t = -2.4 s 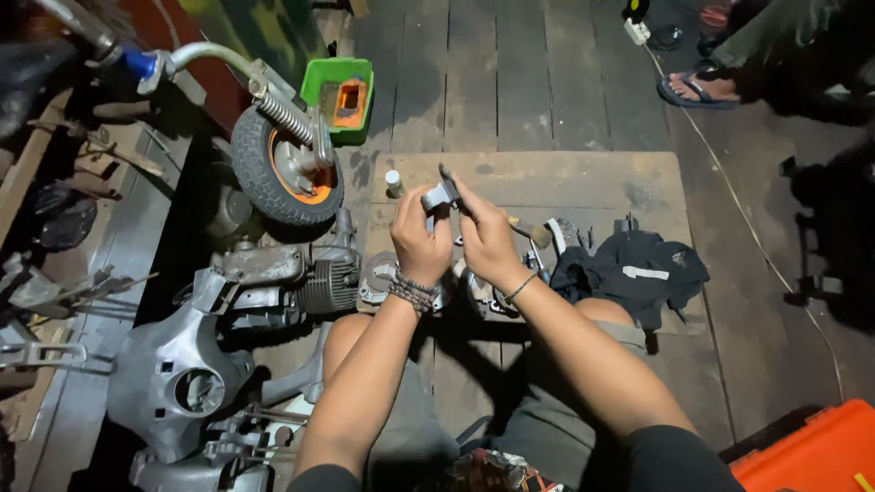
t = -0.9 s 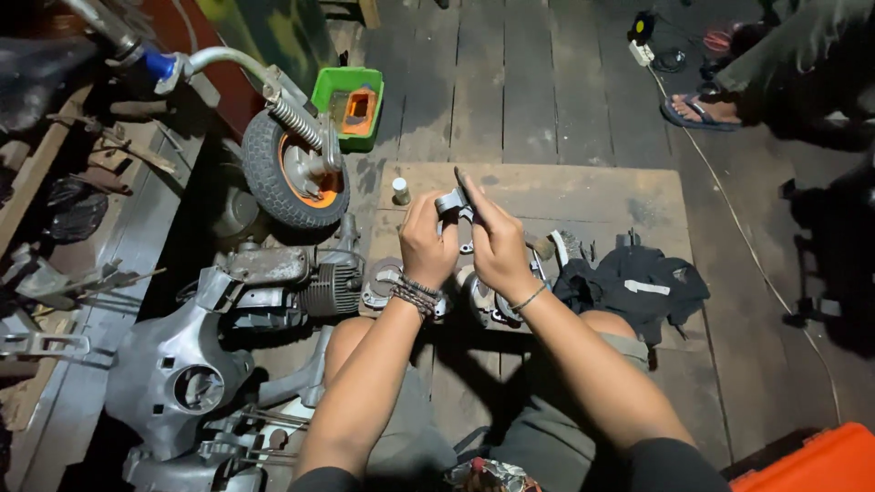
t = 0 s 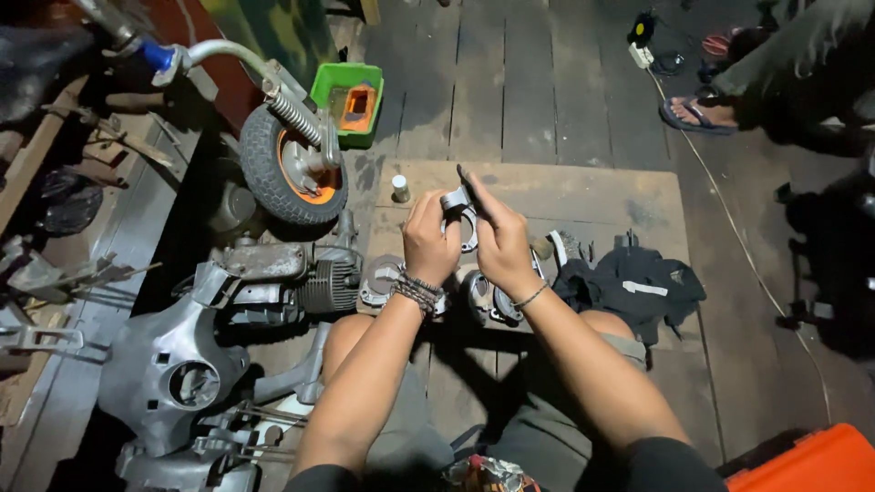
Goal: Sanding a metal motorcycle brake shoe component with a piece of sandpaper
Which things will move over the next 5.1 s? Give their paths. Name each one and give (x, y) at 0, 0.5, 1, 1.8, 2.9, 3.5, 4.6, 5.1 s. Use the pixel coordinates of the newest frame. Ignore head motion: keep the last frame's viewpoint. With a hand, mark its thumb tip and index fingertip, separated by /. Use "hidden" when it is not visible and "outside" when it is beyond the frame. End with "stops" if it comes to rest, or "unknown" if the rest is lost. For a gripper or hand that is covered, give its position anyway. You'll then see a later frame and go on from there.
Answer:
silver metal brake shoe: (455, 200) (451, 200) (454, 203) (445, 198) (441, 199) (437, 202) (442, 200) (450, 199)
right hand: (486, 218)/(468, 178) (478, 221)/(463, 176) (483, 220)/(465, 175) (482, 219)/(463, 177) (479, 221)/(461, 183) (469, 227)/(451, 192) (473, 225)/(458, 184) (484, 219)/(472, 179)

